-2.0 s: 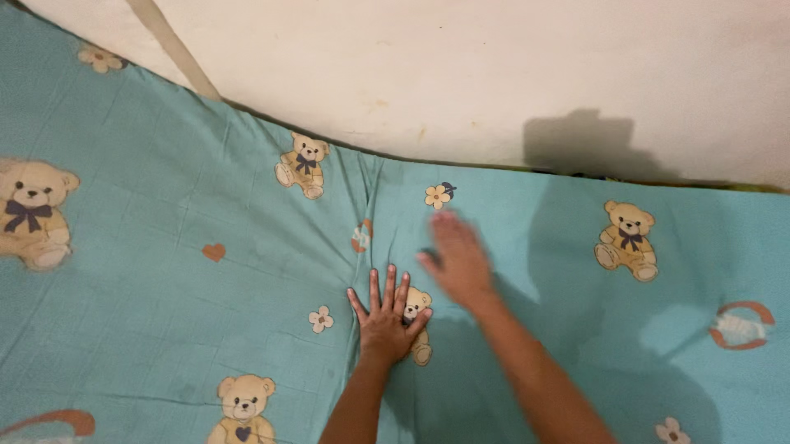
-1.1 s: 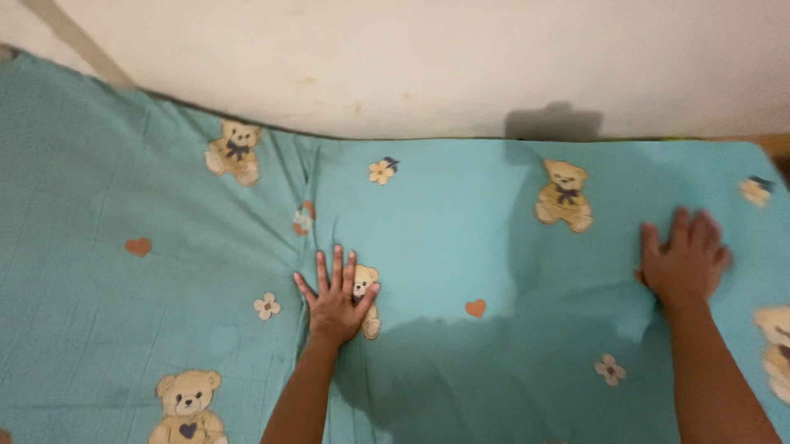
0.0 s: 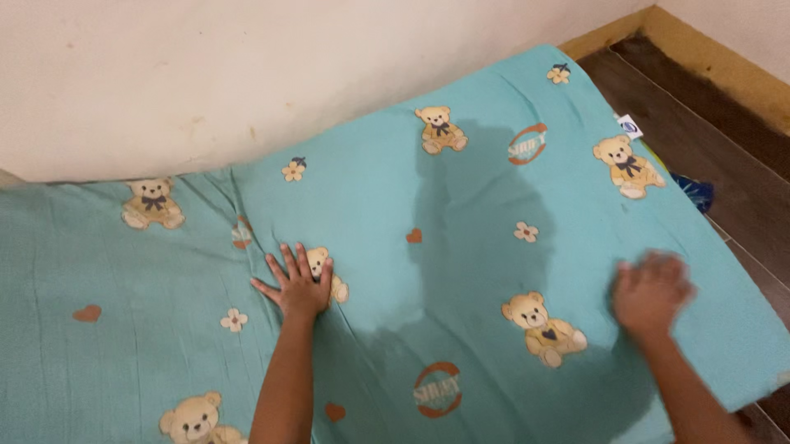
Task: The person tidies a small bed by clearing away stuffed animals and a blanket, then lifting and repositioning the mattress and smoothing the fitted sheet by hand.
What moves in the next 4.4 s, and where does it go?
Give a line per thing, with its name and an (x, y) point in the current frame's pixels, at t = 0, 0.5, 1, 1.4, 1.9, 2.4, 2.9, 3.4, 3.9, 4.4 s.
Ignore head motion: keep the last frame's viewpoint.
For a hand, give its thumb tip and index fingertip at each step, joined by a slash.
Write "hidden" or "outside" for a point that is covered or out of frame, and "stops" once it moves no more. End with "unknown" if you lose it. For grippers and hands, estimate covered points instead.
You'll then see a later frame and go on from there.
teal teddy bear fitted sheet: (364, 265) (351, 281) (350, 293) (363, 288) (371, 301) (369, 306) (362, 291) (380, 297) (366, 292) (391, 303)
left hand: (328, 264)/(297, 247) (366, 325)/(351, 293) (353, 330)/(353, 301) (377, 342)/(343, 302) (373, 343)/(343, 310) (454, 374)/(438, 327) (458, 371)/(443, 324) (461, 373)/(445, 327) (466, 373)/(450, 326) (482, 378)/(443, 326)
right hand: (623, 265)/(654, 253) (411, 349)/(407, 313) (531, 344)/(543, 321) outside/(453, 413) (591, 359)/(620, 341) (527, 346)/(524, 311) (691, 343)/(712, 328) (493, 320)/(498, 279) (698, 339)/(724, 330) (453, 316)/(445, 283)

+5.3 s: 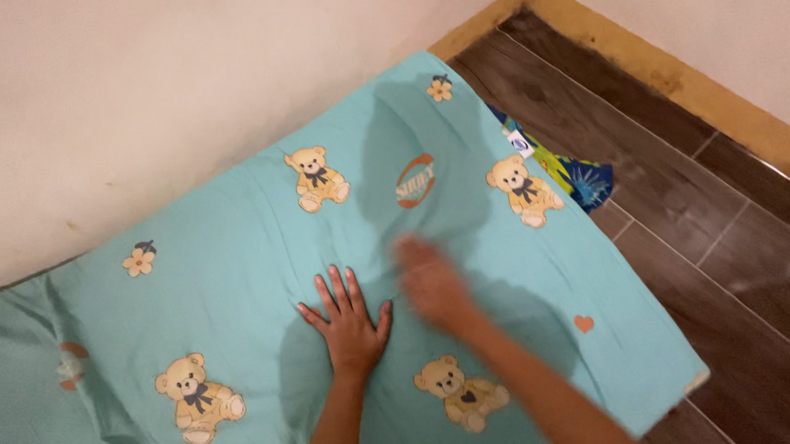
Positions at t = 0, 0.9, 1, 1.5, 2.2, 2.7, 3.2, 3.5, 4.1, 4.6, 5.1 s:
teal teddy bear fitted sheet: (315, 302) (320, 290) (319, 288) (323, 298) (330, 289) (321, 289) (323, 283) (329, 280) (322, 291) (314, 299) (231, 334)
left hand: (385, 302)/(345, 272) (389, 301)/(349, 270) (391, 303)/(347, 270) (391, 305)/(352, 274) (403, 299)/(364, 266) (404, 303)/(365, 270) (408, 309)/(370, 273) (409, 301)/(374, 265) (353, 212)/(322, 184) (358, 230)/(329, 201) (272, 244)/(235, 215)
right hand: (407, 279)/(403, 246) (407, 230)/(408, 198) (345, 276)/(333, 244) (494, 198)/(497, 171) (380, 222)/(369, 193) (485, 173)/(494, 148) (431, 137)/(433, 103) (498, 164)/(526, 131) (468, 202)/(492, 168) (374, 198)/(377, 158) (444, 168)/(463, 148)

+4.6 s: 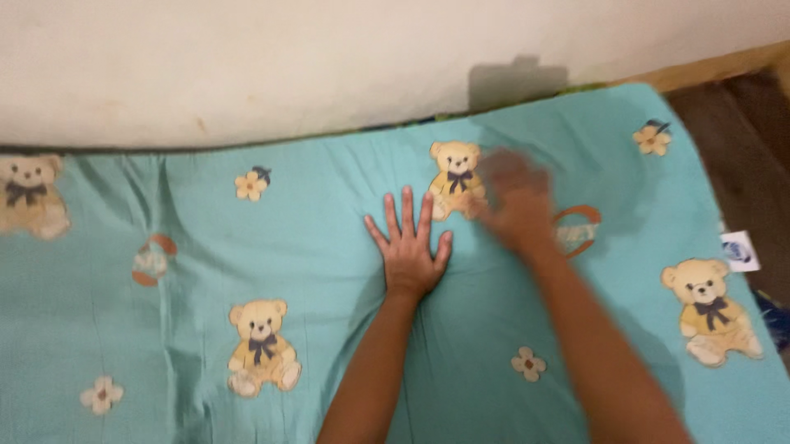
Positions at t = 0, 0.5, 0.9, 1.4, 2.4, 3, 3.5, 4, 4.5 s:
teal teddy bear fitted sheet: (383, 290) (290, 303) (268, 296) (274, 277) (348, 254) (344, 266) (328, 298) (321, 314) (319, 304)
left hand: (447, 230)/(426, 193) (355, 222)/(327, 182) (344, 224)/(317, 183) (352, 217)/(328, 175) (405, 176)/(381, 138) (456, 258)/(435, 214) (453, 324)/(440, 282) (365, 323)/(355, 286) (367, 327)/(350, 285)
right hand: (472, 200)/(486, 158) (567, 190)/(590, 171) (333, 179)/(331, 142) (508, 104)/(545, 81) (517, 229)/(554, 190) (469, 270)/(495, 226) outside (376, 344)/(373, 301) (497, 291)/(530, 260)

